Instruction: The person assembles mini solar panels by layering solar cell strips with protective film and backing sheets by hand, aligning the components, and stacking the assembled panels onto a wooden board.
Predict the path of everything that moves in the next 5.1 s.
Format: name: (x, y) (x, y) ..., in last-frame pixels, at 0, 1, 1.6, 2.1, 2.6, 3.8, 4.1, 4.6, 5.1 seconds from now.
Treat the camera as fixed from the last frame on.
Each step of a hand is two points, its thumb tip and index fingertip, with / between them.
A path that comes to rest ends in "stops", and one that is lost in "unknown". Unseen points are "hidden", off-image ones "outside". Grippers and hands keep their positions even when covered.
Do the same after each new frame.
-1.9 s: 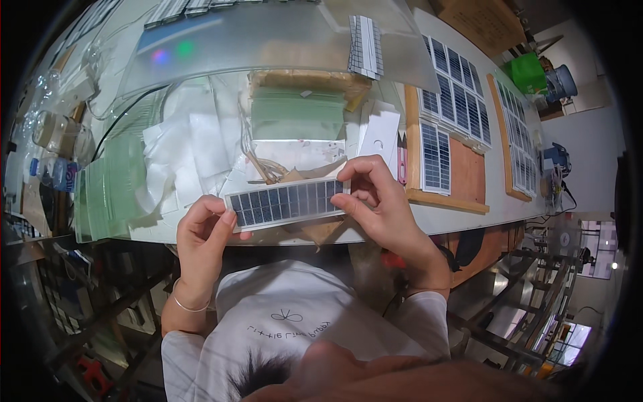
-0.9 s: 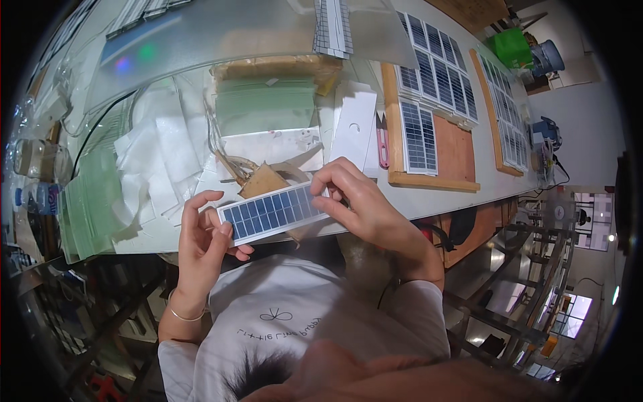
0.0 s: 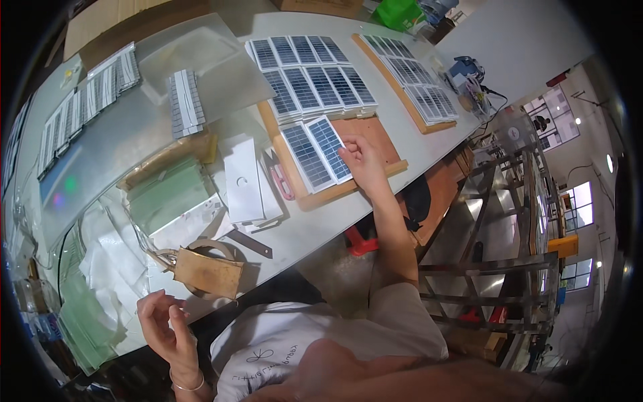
mini solar panel with white border: (330, 149) (312, 152) stops
clear glass plate: hidden hidden hidden (138, 191) (211, 273) (212, 270) hidden hidden hidden
translucent film strip: hidden hidden (143, 282) (152, 283) (146, 279) (213, 269) stops
solar cell strip: hidden hidden hidden hidden hidden hidden hidden (203, 98) (205, 114)
left hand: (171, 306)/(159, 291) (155, 313)/(146, 305) (148, 292)/(142, 287) (161, 309)/(159, 308) (153, 306)/(149, 306) (232, 322)/(232, 306) (235, 314)/(232, 305) (234, 321)/(229, 312) (225, 325)/(222, 318)
right hand: (339, 151)/(340, 141) outside (214, 269)/(198, 251) (152, 183)/(128, 135) (198, 258)/(185, 237) (200, 239)/(198, 231) (188, 183)/(180, 149) (186, 67)/(188, 50) (191, 100)/(206, 73)

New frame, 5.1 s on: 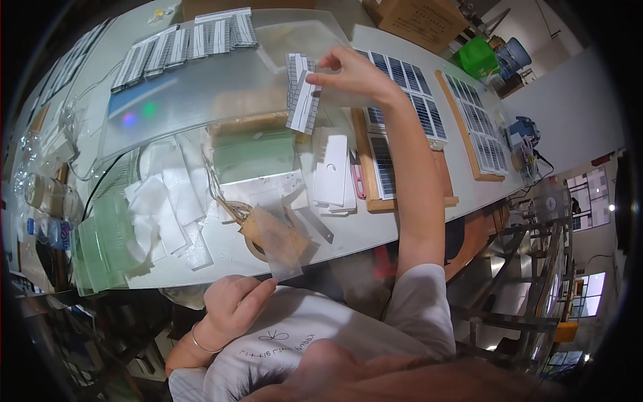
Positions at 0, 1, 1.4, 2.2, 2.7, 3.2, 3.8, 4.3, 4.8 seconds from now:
solar cell strip: (305, 98) (280, 231) (278, 229) (279, 226) (282, 233) stops
white backing sheet with hole: (332, 169) (332, 169) (332, 169) (332, 169) (332, 169) (330, 168) (334, 178) (280, 242) (275, 240)
left hand: (268, 290)/(274, 281) (272, 304)/(284, 299) (274, 283)/(283, 275) (275, 283)/(286, 277) (279, 285)/(286, 277) (268, 283)/(275, 280) (262, 283)/(270, 283) (272, 284)/(281, 278) (272, 283)/(282, 276)
right hand: (305, 82)/(321, 63) (272, 203)/(265, 191) (272, 202)/(265, 186) (342, 140)/(346, 122) (334, 151)/(338, 132) (334, 152)/(338, 132) (349, 175)/(344, 162) (283, 210)/(273, 194) (272, 213)/(268, 206)

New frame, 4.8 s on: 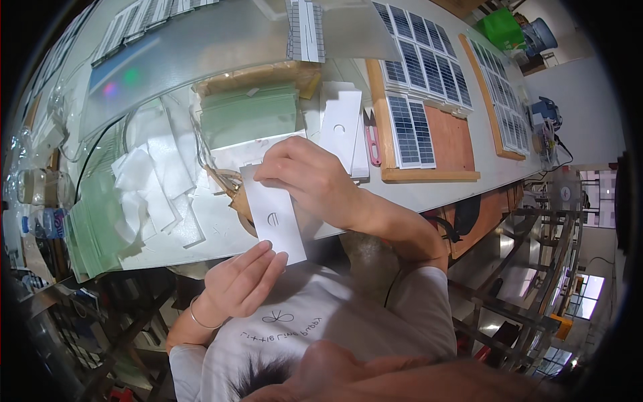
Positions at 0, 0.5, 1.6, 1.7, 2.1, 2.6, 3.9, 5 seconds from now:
solar cell strip: (273, 218) hidden (239, 206) (240, 207) (247, 208) (272, 220) (423, 134) (422, 134)
white backing sheet with hole: (272, 216) (272, 212) (213, 220) (217, 218) (233, 216) (264, 221) hidden hidden
translucent film strip: hidden hidden hidden hidden hidden hidden (182, 214) (172, 182)
left hand: (270, 263)/(280, 256) (272, 268)/(280, 263) (194, 225)/(191, 225) (193, 226)/(189, 227) (199, 225)/(195, 227) (229, 229)/(218, 203) (173, 224)/(169, 212) (159, 204)/(161, 203)
right hand: (269, 183)/(263, 176) (285, 177)/(265, 177) (289, 193)/(295, 168) (289, 192)/(295, 167) (297, 195)/(303, 170) (314, 209)/(307, 188) (431, 137)/(435, 133) (277, 78)/(274, 17)

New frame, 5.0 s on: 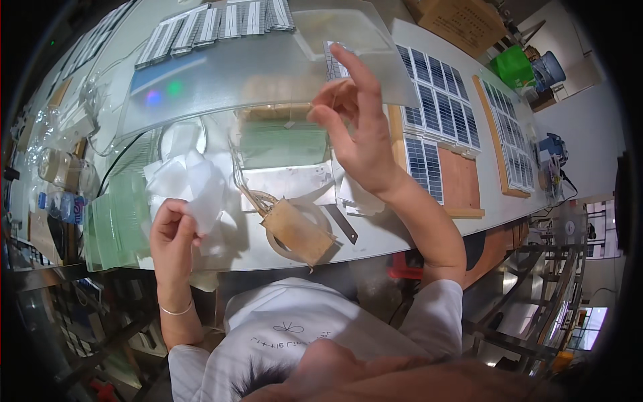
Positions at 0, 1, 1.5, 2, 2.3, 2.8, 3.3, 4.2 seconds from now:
clear glass plate: (307, 129) hidden hidden hidden hidden (311, 235) stops
translucent film strip: (206, 196) (209, 221) (203, 209) (203, 201) (287, 286) (285, 230) (282, 236) (296, 241)
left hand: (191, 214)/(192, 213) (212, 237)/(213, 243) (173, 226)/(175, 217) (204, 212)/(202, 202) (210, 206)/(201, 199) (267, 267)/(285, 269) (266, 285)/(279, 280) (287, 289)/(299, 281)
right hand: (317, 119)/(320, 66) (228, 258)/(225, 231) (235, 200)/(233, 192) (224, 194)/(215, 189) (291, 269)/(283, 261) (293, 195)/(296, 185) (298, 190)/(299, 182) (291, 198)/(291, 192)

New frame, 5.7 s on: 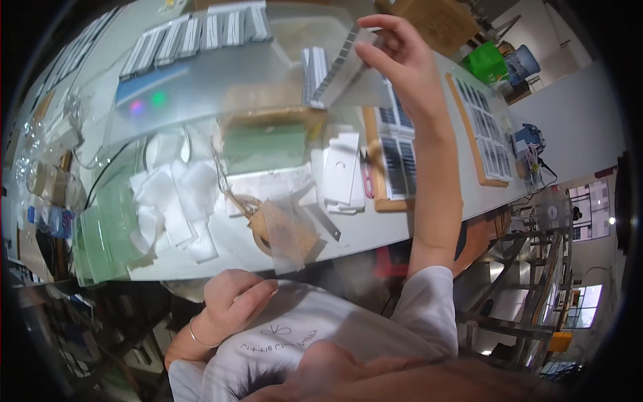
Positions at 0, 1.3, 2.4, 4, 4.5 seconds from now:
solar cell strip: (342, 66) (281, 226) (274, 223) (253, 219) (254, 219)
white backing sheet with hole: (340, 169) (340, 169) (306, 218) (253, 221) (256, 221)
left hand: (272, 290)/(273, 284) (276, 277)/(288, 268) (270, 274)/(272, 269) (200, 236)/(200, 230) (204, 233)/(203, 234)
right hand: (350, 56)/(350, 33) (353, 149)/(355, 127) (343, 190)/(330, 163) (293, 215)/(296, 184) (294, 214)/(300, 186)

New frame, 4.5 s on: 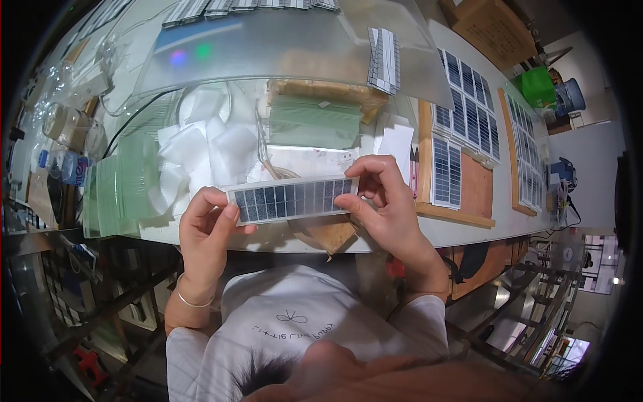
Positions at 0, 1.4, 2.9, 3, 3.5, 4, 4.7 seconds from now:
solar cell strip: (292, 199) (310, 211) (311, 220) (313, 219) (377, 229) (450, 173) (461, 172)
white backing sheet with hole: (292, 201) (308, 214) (306, 224) (307, 222) (368, 230) hidden hidden
left hand: (232, 204)/(231, 206) (254, 212)/(251, 214) (262, 225)/(251, 198) (263, 228)/(248, 197) (250, 244)/(214, 194) (211, 208)/(210, 189) (218, 181)/(222, 158)
right hand: (337, 201)/(350, 173) (352, 209)/(358, 187) (347, 223)/(346, 192) (349, 226)/(347, 195) (399, 231)/(400, 215) (460, 181)/(464, 175) (302, 125)/(293, 110)

